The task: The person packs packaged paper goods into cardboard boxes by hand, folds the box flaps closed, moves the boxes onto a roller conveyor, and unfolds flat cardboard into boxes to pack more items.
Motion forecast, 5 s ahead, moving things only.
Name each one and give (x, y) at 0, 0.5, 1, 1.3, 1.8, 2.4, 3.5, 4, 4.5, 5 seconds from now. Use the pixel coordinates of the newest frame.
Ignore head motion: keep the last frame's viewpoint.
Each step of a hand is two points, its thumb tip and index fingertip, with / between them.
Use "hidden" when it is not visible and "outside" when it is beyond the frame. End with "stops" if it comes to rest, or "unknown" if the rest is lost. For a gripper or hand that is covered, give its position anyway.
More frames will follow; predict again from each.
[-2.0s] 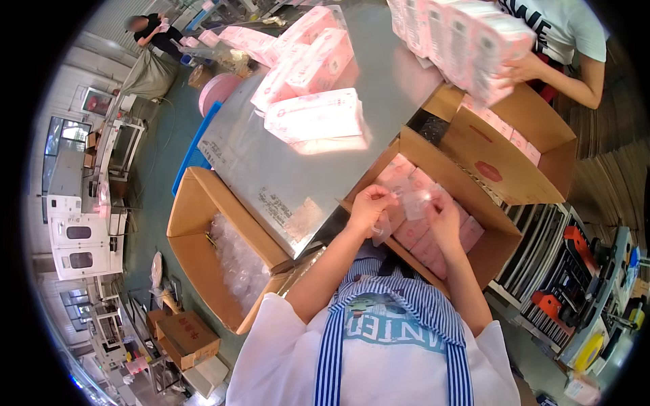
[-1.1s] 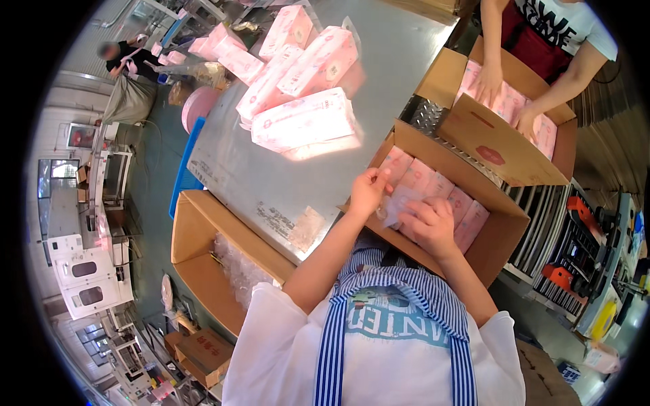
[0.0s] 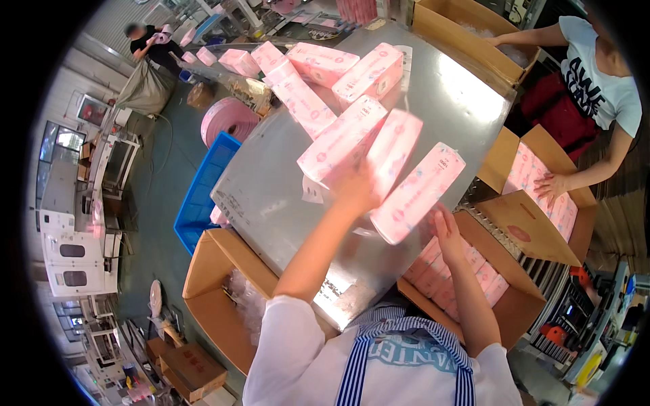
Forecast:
brown cardboard box: (469, 279) (469, 279) (469, 279) (469, 279) (469, 279) (469, 279) (469, 279) (469, 279) (469, 279) (482, 286)
pair of pink tissue packs: (404, 175) (446, 216) (453, 266) (443, 256) (436, 275) stops
three pink tissue packs: hidden (336, 134) (336, 134) (336, 134) (347, 151) (401, 179) (364, 189) (489, 271) (525, 320) (523, 322)
left hand: (375, 195)/(359, 163) (398, 231)/(392, 204) (429, 261)/(431, 240) (432, 282)/(442, 257) (347, 149)/(329, 126) (367, 164)/(358, 148) (309, 186)/(326, 182) (408, 233)/(416, 220) (468, 282)/(470, 264) (486, 291)/(497, 278)
right hand: (434, 217)/(434, 209) (458, 251)/(479, 220) (456, 276)/(459, 273) (450, 273)/(455, 262) (469, 305)/(468, 307) (439, 186)/(452, 168) (444, 182)/(437, 169) (523, 295)/(517, 280) (497, 306)/(509, 299) (506, 326)/(508, 320)

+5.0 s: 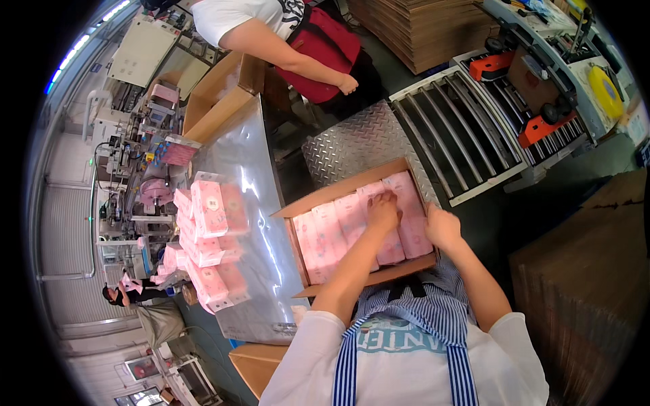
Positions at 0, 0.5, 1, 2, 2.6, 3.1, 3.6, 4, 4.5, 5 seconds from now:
brown cardboard box: (361, 227) (372, 205) (408, 190) (430, 178) (473, 104) (504, 84) (537, 76) (537, 76) (537, 76) hidden
three pink tissue packs: (384, 220) (367, 187) (367, 187) hidden hidden hidden hidden hidden hidden hidden
left hand: (398, 213)/(395, 194) (311, 254)/(302, 248) (385, 218)/(362, 204) (380, 214)/(381, 214) (425, 128)/(414, 130) (466, 104)/(466, 109) unknown
right hand: (431, 218)/(431, 211) (453, 158)/(449, 145) (453, 201)/(461, 183) (465, 149)/(472, 135) (495, 82)/(500, 70) (481, 139)/(481, 112) (518, 146)/(519, 132) (627, 256)/(633, 242) unknown

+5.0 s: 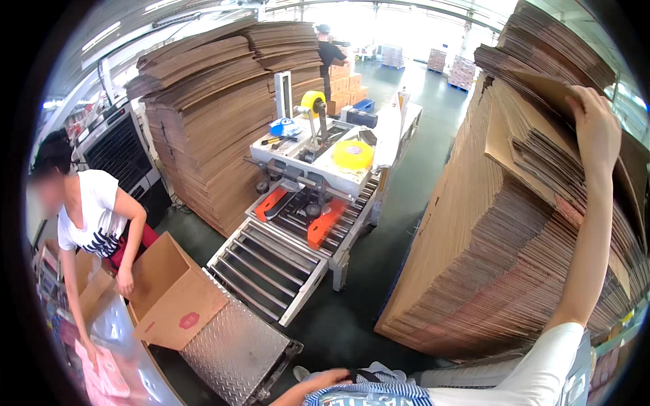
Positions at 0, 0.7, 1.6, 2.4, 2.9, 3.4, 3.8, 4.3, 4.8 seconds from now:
brown cardboard box: (554, 99) (357, 282) (225, 329) (247, 334) (250, 339) (245, 368) (261, 333) (252, 345) (260, 338)
left hand: (346, 381)/(347, 373) (251, 344)/(235, 333) (188, 361)/(183, 364) (207, 364)/(209, 358) (220, 371)/(209, 359) (173, 378)/(164, 377) (183, 363)/(193, 355) (198, 381)/(198, 387) (200, 385)/(194, 382)
right hand: (577, 98)/(579, 89) (394, 395)/(397, 288) (225, 291)/(214, 268) (282, 362)/(264, 355) (212, 309)/(204, 302) (286, 324)/(295, 333) (247, 290)/(254, 293) (272, 292)/(271, 282) (271, 299)/(277, 298)

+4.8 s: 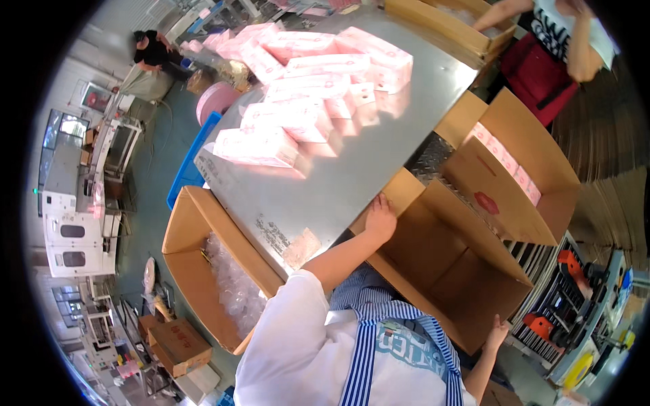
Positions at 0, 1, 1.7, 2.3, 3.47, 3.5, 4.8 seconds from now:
brown cardboard box: (447, 262) (444, 249) stops
five pink tissue packs: (289, 117) (297, 159) (284, 184) (309, 187) (433, 253) (434, 253) (438, 243)
left hand: (389, 211)/(390, 199) (259, 147)/(251, 146) (247, 229)/(249, 227) (229, 190)/(251, 197) (405, 265)/(400, 234) (403, 268)/(398, 235) (279, 291)/(275, 286)
right hand: (498, 315)/(496, 313) (341, 116)/(350, 120) (337, 130)/(339, 99) (391, 157)/(385, 170) (436, 284)/(461, 276) (434, 286)/(460, 276) (433, 257)/(433, 250)

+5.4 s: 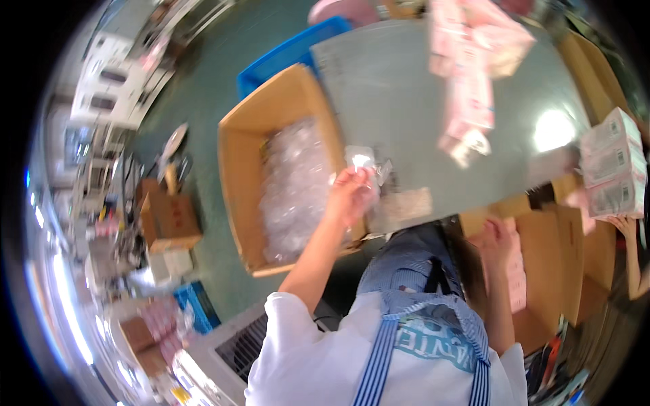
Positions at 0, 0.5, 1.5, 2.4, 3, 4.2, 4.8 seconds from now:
small clear plastic pieces: (366, 178) (510, 260) hidden hidden hidden hidden hidden
pair of pink tissue packs: hidden (475, 84) (475, 84) (475, 72) (480, 116) (500, 245) (494, 247)
three pink tissue packs: hidden hidden hidden hidden hidden (501, 77) (510, 97)
left hand: (361, 174)/(361, 171) (503, 229)/(504, 239) (401, 196)/(398, 176) (399, 145)/(396, 128) (465, 125)/(448, 87) (502, 226)/(506, 223) (502, 162)/(505, 149)
right hand: (489, 226)/(487, 221) (519, 278)/(527, 268) (499, 199)/(504, 187) (463, 119)/(473, 92) (498, 141)/(517, 130) (496, 262)/(500, 264) (526, 126)/(529, 115)

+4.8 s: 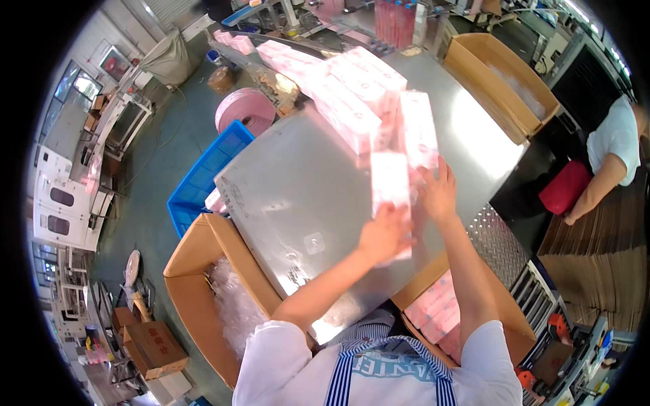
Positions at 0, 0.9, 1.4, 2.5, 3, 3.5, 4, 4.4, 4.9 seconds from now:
brown cardboard box: (462, 315) (462, 315) (462, 315) (462, 315) (472, 321) (485, 335) (496, 339) (488, 339) (516, 336)
three pink tissue packs: (401, 167) (415, 217) (412, 217) (457, 327) (454, 314) (479, 322) (479, 322) hidden hidden
left hand: (410, 242)/(410, 227) (387, 185)/(385, 172) (341, 199)/(350, 190) (458, 320)/(455, 306) (458, 306)/(472, 291) (459, 293)/(446, 276) (470, 328)/(482, 306) (458, 325)/(457, 299) (495, 327)/(491, 321)
right hand: (427, 187)/(427, 175) (476, 212)/(462, 211) (474, 232)/(463, 220) (476, 354)/(494, 345) (504, 361)/(509, 355) (498, 354)/(507, 347) (500, 351)/(507, 346) (507, 355)/(521, 352) (547, 338)/(550, 339)

